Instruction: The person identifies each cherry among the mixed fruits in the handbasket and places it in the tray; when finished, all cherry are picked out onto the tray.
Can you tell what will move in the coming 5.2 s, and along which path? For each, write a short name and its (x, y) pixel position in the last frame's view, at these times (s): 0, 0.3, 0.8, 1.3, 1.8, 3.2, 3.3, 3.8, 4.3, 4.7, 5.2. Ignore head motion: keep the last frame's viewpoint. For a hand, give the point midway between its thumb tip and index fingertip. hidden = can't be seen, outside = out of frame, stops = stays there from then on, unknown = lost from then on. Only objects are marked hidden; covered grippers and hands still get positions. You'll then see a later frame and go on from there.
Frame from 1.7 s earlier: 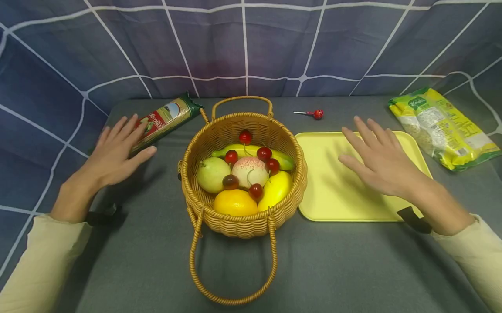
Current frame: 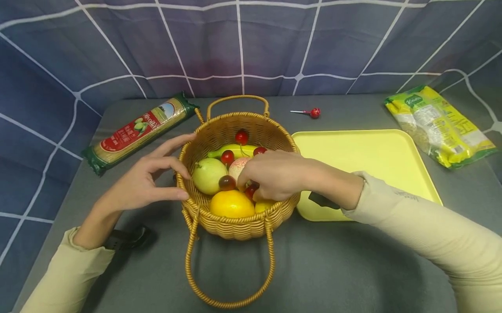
dark red cherry: (250, 190) (246, 187) (246, 181) (303, 158) (362, 161) (374, 171) stops
right hand: (253, 198) (247, 196) (240, 184) (303, 165) (363, 165) (378, 162) (370, 162) (320, 159) (255, 163) (243, 163) (248, 172)

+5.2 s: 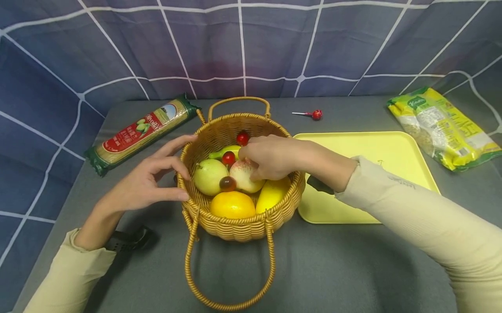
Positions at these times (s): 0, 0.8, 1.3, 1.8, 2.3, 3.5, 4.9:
dark red cherry: hidden hidden (251, 162) (249, 164) (302, 149) (374, 185) hidden
right hand: (248, 173) (253, 157) (239, 163) (243, 169) (297, 154) (369, 187) (281, 168)

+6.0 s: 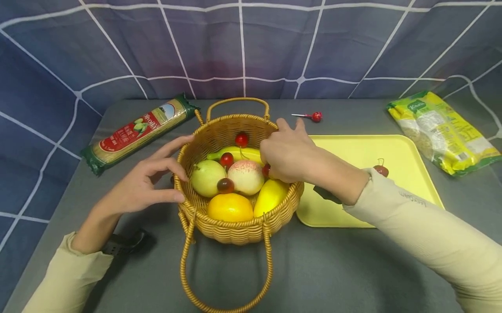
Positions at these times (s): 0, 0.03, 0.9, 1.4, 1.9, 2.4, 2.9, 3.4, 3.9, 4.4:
dark red cherry: (267, 170) (268, 170) (263, 164) (280, 166) (341, 165) (364, 170) (359, 177) stops
right hand: (269, 172) (268, 172) (263, 167) (282, 170) (340, 173) (364, 173) (358, 179) (358, 177) (331, 168) (244, 178)

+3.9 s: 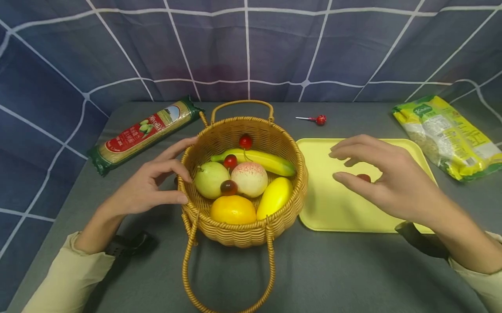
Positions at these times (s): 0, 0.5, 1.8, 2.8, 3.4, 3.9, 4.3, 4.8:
dark red cherry: (228, 188) (228, 188) (229, 187) (240, 169) (330, 139) (389, 160) (387, 171) (388, 170)
right hand: (335, 171) (248, 180) (224, 200) (231, 170) (329, 140) (389, 158) (389, 170) (389, 168)

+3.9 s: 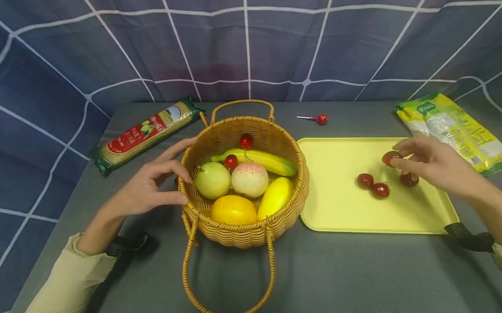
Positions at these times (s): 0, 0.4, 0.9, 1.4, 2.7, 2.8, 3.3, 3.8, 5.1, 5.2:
dark red cherry: (392, 159) (390, 171) (395, 170) stops
bright red cherry: (231, 162) (231, 162) (231, 162) (231, 162) (231, 162) (231, 162) (228, 162) (227, 163) (239, 165) (245, 166)
right hand: (392, 157) (392, 170) (393, 167) (388, 149) (211, 160) (212, 159) (214, 162) (220, 169) (239, 169) (242, 171)

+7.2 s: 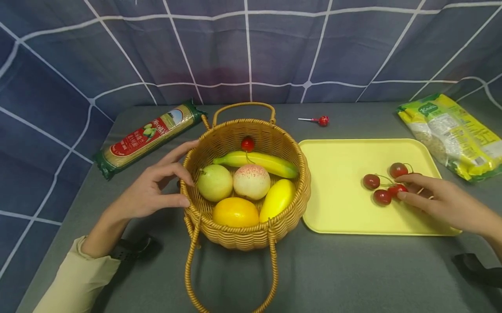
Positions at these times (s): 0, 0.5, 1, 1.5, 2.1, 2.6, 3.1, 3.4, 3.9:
bright red cherry: (248, 144) (248, 144) (248, 144) (248, 144) (244, 148) (241, 150) (236, 154) (239, 157) (262, 158)
right hand: (400, 192) (393, 171) (296, 151) (234, 154) (235, 162) (232, 161) (229, 159) (232, 159) (253, 158)

